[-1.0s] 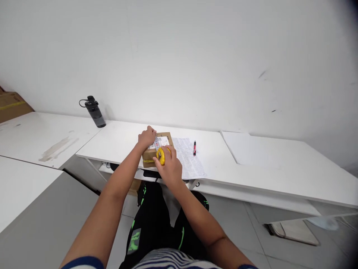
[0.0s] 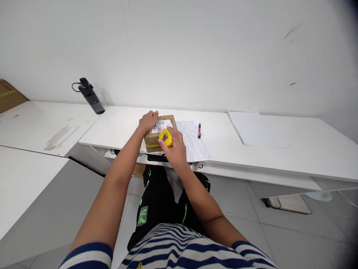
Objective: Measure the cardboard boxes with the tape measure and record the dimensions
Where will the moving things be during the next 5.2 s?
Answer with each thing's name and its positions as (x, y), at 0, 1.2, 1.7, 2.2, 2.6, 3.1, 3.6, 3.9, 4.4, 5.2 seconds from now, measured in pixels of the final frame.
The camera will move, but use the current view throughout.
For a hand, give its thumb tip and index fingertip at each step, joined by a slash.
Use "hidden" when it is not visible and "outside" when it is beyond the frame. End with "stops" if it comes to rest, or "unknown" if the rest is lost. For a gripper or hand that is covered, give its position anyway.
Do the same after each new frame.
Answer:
small cardboard box with yellow tape: (159, 133) (149, 136) (148, 129) stops
yellow tape measure: (166, 137) (172, 118) (182, 113) (243, 142) (239, 140) (233, 137) stops
red and black pen: (199, 131) (199, 131) (199, 131) (199, 131) (199, 131) (194, 131) (216, 135) stops
written sheet of paper: (194, 140) (194, 140) (194, 140) (194, 140) (192, 139) (189, 145) stops
left hand: (157, 111)/(157, 117) (131, 130)/(137, 135) unknown
right hand: (161, 139)/(165, 127) (171, 125)/(167, 114) (180, 122)/(182, 108) (240, 139)/(244, 141) (225, 132)/(229, 124) (203, 132)/(199, 130) (205, 130)/(206, 137) (202, 133)/(205, 140) stops

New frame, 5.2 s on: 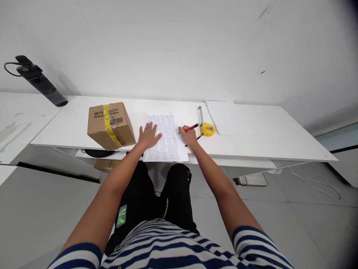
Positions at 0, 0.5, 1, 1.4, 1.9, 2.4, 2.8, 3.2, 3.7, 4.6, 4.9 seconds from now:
small cardboard box with yellow tape: (111, 126) (111, 126) (111, 126) (111, 126) (111, 126) (112, 133) (117, 132) (118, 131) (120, 130) (129, 127) (130, 128)
yellow tape measure: (208, 129) (208, 129) (208, 129) (208, 129) (202, 125) (195, 120) (136, 116) (135, 119) (141, 120) (130, 122) (140, 125)
red and black pen: (190, 129) (190, 128) (191, 128) (189, 129) (173, 134) stops
left hand: (162, 133)/(156, 124) (162, 133)/(156, 124) (162, 133)/(157, 124) (161, 133)/(156, 124) (151, 135)/(153, 129) (111, 127)/(99, 118) (115, 125)/(91, 109) (114, 123)/(103, 109) (117, 121)/(107, 114) (128, 107)/(123, 101) (128, 102)/(122, 97)
right hand: (180, 128)/(184, 134) (181, 128)/(185, 134) (181, 127)/(186, 134) (180, 128)/(185, 134) (193, 126)/(195, 122) (185, 121)/(196, 115) (139, 124)/(128, 115) (138, 126)/(125, 118) (135, 124)/(136, 114) (130, 126)/(123, 114) (134, 127)/(137, 109)

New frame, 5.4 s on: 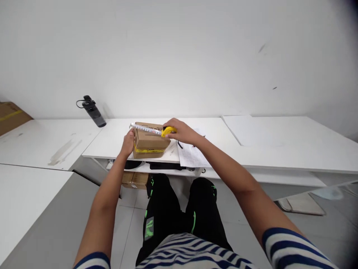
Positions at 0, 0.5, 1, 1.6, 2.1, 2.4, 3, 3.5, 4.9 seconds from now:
small cardboard box with yellow tape: (157, 141) (152, 143) (148, 146) stops
yellow tape measure: (168, 132) (155, 133) (158, 131) (160, 131) (163, 132) (165, 130) (159, 130) (161, 131) (168, 129)
right hand: (167, 135)/(162, 128) (157, 136)/(149, 135) (160, 135)/(153, 133) (162, 134)/(155, 133) (165, 135)/(160, 133) (167, 133)/(162, 130) (161, 134)/(156, 129) (163, 135)/(160, 130) (169, 134)/(168, 126)

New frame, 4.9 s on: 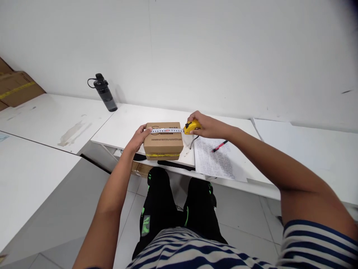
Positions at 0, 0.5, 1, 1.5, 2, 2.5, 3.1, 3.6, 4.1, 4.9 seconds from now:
yellow tape measure: (192, 127) (191, 125) (192, 127) (192, 126) (192, 127) (191, 126) (191, 122) (187, 122) stops
red and black pen: (220, 146) (220, 146) (220, 146) (220, 146) (220, 146) (220, 146) (221, 143) (257, 144) (252, 133) (262, 143)
left hand: (153, 127)/(151, 126) (153, 127)/(150, 126) (159, 126)/(157, 117) (186, 136)/(177, 122) (187, 136)/(178, 122) (188, 136)/(178, 122) (186, 133)/(176, 119) stops
right hand: (190, 133)/(190, 123) (188, 133)/(189, 121) (190, 133)/(189, 123) (191, 133)/(188, 123) (188, 133)/(189, 123) (186, 134)/(182, 119) (231, 143)/(225, 139) (240, 137)/(239, 137) (257, 123)/(264, 127) (252, 133)/(243, 142)

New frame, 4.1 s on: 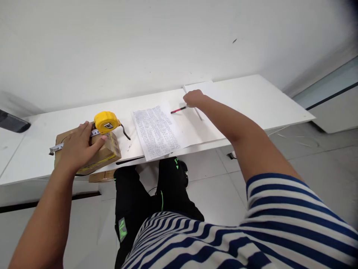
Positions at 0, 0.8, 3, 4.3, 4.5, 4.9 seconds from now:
small cardboard box with yellow tape: (88, 150) (87, 150) (88, 150) (87, 164) (92, 158) (101, 152)
yellow tape measure: (106, 122) (107, 122) (110, 122) (109, 147) (93, 174) (96, 169)
red and black pen: (179, 109) (182, 118) hidden (146, 140) stops
left hand: (103, 135)/(92, 123) (104, 136)/(92, 122) (101, 136)/(98, 126) (56, 148)/(43, 137) (63, 153)/(60, 141) (69, 139)/(71, 133)
right hand: (182, 97)/(187, 100) (175, 111)/(173, 120) unknown

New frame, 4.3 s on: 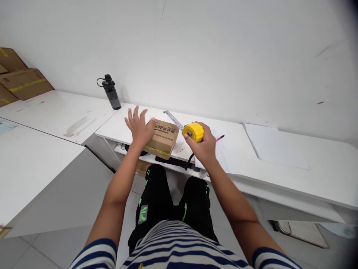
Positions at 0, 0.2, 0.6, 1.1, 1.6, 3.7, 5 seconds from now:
small cardboard box with yellow tape: (161, 139) (159, 138) (169, 136) (170, 138) (173, 138) hidden (167, 138)
yellow tape measure: (194, 132) (180, 144) (178, 143) (188, 145) (185, 150) (180, 125) (192, 125)
left hand: (154, 120)/(149, 111) (148, 126)/(148, 118) (160, 118)/(158, 116) (164, 119)/(165, 123) (168, 120)/(168, 124) unknown
right hand: (184, 135)/(192, 123) (175, 144)/(181, 130) (172, 145)/(174, 133) (182, 146)/(188, 134) (180, 151)/(185, 138) (180, 128)/(180, 114) (194, 131)/(192, 116)

